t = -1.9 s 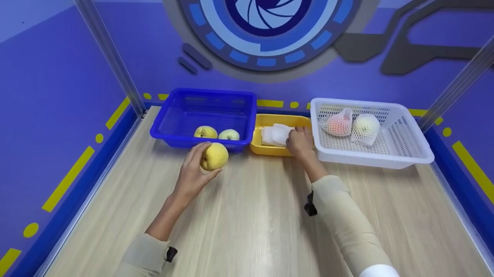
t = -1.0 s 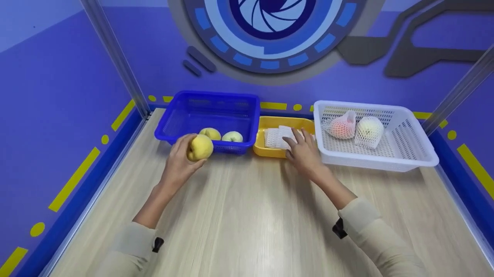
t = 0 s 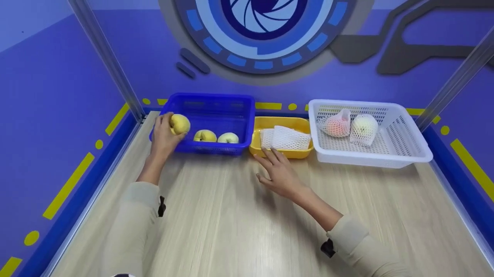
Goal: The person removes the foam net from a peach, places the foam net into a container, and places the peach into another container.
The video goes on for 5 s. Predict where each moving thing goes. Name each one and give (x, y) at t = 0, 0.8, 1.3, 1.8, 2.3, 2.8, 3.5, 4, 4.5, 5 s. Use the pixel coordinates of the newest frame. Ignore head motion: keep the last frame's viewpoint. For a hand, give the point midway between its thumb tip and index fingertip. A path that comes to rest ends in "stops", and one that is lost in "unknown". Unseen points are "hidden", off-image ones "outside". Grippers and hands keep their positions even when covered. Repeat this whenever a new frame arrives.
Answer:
yellow peach: (179, 125) (182, 125) (187, 130) (188, 134) (191, 134) (189, 135) stops
left hand: (183, 126) (185, 126) (189, 131) (190, 136) (193, 134) (204, 132) (235, 141) (254, 149) (269, 152) (284, 157)
right hand: (259, 167) (252, 171) (249, 172) (249, 172) (252, 171) (268, 165) (300, 153) (324, 146) (338, 144) (344, 138)

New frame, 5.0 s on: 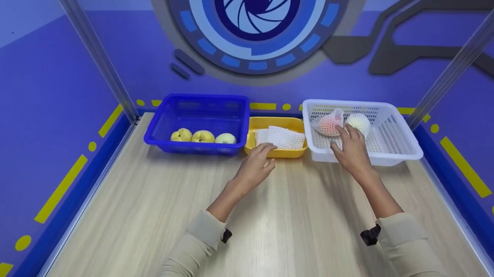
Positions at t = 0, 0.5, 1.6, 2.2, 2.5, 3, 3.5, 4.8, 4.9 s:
pink peach: (330, 125) (330, 125) (330, 125) (330, 125) (330, 125) (330, 125) (331, 126) (347, 123) (351, 123)
white foam net: (332, 123) (332, 123) (332, 123) (332, 123) (330, 123) (326, 125) (326, 125) (341, 123) (345, 124)
left hand: (279, 156) (289, 156) (312, 147) (313, 143) stops
right hand: (338, 137) (342, 132) (345, 129) (343, 126) (338, 123) (332, 120) (333, 126) (344, 128) (348, 128)

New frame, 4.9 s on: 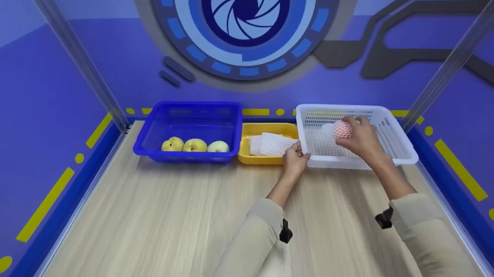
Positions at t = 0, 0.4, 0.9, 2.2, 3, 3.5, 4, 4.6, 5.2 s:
pink peach: (344, 130) (347, 136) (343, 150) (294, 175) (269, 189) (262, 193) (257, 190) stops
white foam net: (338, 131) (340, 137) (335, 149) (287, 175) (263, 190) (258, 194) (255, 188) stops
left hand: (307, 149) (307, 149) (304, 149) (255, 165) (244, 176) (240, 179) stops
right hand: (342, 133) (345, 139) (342, 153) (293, 177) (269, 191) (264, 194) (275, 189) (272, 184) (250, 186)

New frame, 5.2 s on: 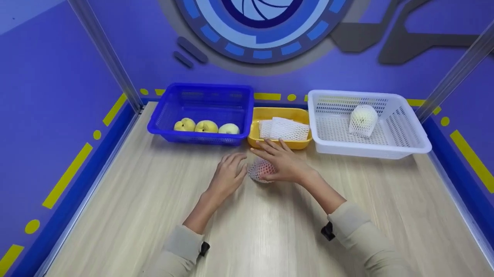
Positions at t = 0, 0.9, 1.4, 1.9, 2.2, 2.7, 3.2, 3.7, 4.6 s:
pink peach: (265, 171) (263, 171) (276, 162) (275, 165) (274, 166) (274, 162) (272, 162) (267, 162) (245, 149)
white foam net: (261, 170) (260, 171) (269, 160) (273, 161) (275, 164) (275, 161) (273, 161) (271, 161) (277, 155)
left hand: (249, 163) (249, 165) (251, 161) (273, 164) (275, 168) (271, 164) (268, 165) (266, 163) (252, 153)
right hand: (259, 167) (264, 174) (281, 154) (282, 156) (280, 157) (282, 155) (280, 156) (279, 158) (291, 154)

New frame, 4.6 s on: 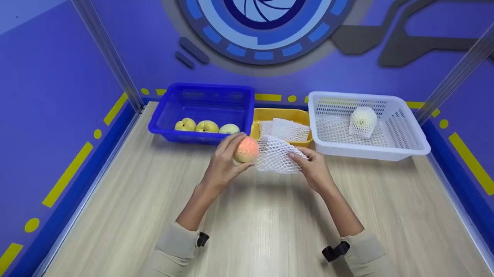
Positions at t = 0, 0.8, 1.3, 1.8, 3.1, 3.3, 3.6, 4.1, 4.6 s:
pink peach: (246, 149) (226, 144) (222, 140) (213, 130) (215, 116) (217, 114) (216, 114) (220, 113) (221, 111)
white foam net: (278, 155) (288, 148) (291, 141) (289, 135) (281, 127) (280, 129) (279, 129) stops
left hand: (253, 154) (234, 148) (229, 143) (220, 133) (221, 119) (223, 117) (223, 117) (225, 115) (227, 113)
right hand: (291, 155) (302, 147) (304, 141) (300, 134) (292, 127) (291, 128) (290, 130) (286, 130) (283, 134)

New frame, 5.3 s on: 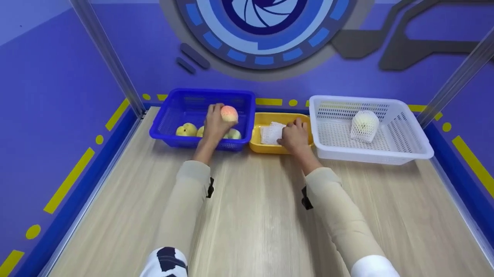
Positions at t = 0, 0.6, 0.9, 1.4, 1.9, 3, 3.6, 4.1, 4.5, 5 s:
pink peach: (228, 115) (225, 114) (226, 114) (233, 117) (238, 121) (233, 123) stops
white foam net: (274, 133) (281, 132) (286, 133) stops
left hand: (233, 117) (231, 116) (230, 116) (237, 118) (241, 122) (260, 131) (273, 158) (289, 162) (299, 158) (306, 151)
right hand: (283, 140) (281, 144) (281, 151) (283, 164) (286, 166) (305, 163) (331, 157) (342, 149) (347, 143) (352, 133)

